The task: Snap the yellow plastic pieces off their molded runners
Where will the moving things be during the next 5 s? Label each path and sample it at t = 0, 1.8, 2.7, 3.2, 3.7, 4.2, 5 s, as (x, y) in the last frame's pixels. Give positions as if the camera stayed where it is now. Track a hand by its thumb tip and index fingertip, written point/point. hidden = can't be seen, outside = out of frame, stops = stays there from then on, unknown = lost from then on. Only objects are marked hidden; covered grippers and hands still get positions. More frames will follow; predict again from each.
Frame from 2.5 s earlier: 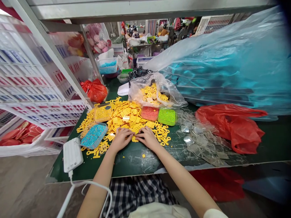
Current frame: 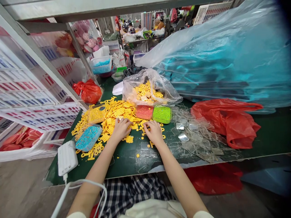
right hand: (144, 125)/(143, 126) (143, 125)/(143, 127) (147, 122)/(146, 123) (164, 117)/(165, 117) (163, 118)/(165, 118) (164, 117)/(164, 119) (133, 142)/(133, 143)

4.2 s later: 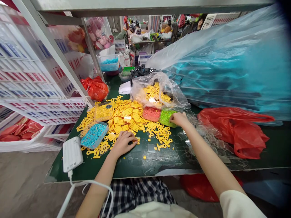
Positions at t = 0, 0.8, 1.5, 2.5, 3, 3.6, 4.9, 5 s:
left hand: (137, 142)/(137, 142) (136, 140)/(138, 140) (135, 140)/(136, 140) (101, 117)/(100, 116) (101, 115)/(95, 115) (136, 138)/(135, 139) stops
right hand: (171, 120)/(171, 122) (140, 143)/(141, 144) (137, 143)/(136, 143) (138, 142)/(137, 142) (139, 142)/(141, 141) (138, 144)/(139, 143) (187, 125)/(186, 127) (187, 124)/(185, 127)

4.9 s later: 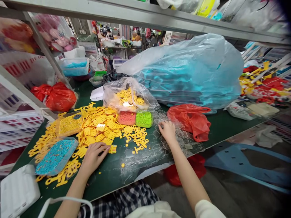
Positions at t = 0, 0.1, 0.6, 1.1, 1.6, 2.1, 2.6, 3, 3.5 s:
clear square plastic cover: (161, 126) (163, 126) (120, 148) (112, 150) stops
left hand: (109, 149)/(111, 147) (109, 148)/(111, 147) (120, 154)/(122, 141) (113, 155)/(114, 147) (111, 155)/(113, 147) (110, 156)/(112, 147) (113, 154)/(112, 149) (113, 156)/(110, 152) (113, 157)/(111, 151)
right hand: (158, 124)/(158, 126) (158, 124)/(158, 127) (121, 144)/(122, 153) (114, 154)/(115, 146) (113, 154)/(114, 147) (114, 154)/(114, 147) (116, 153)/(114, 146) stops

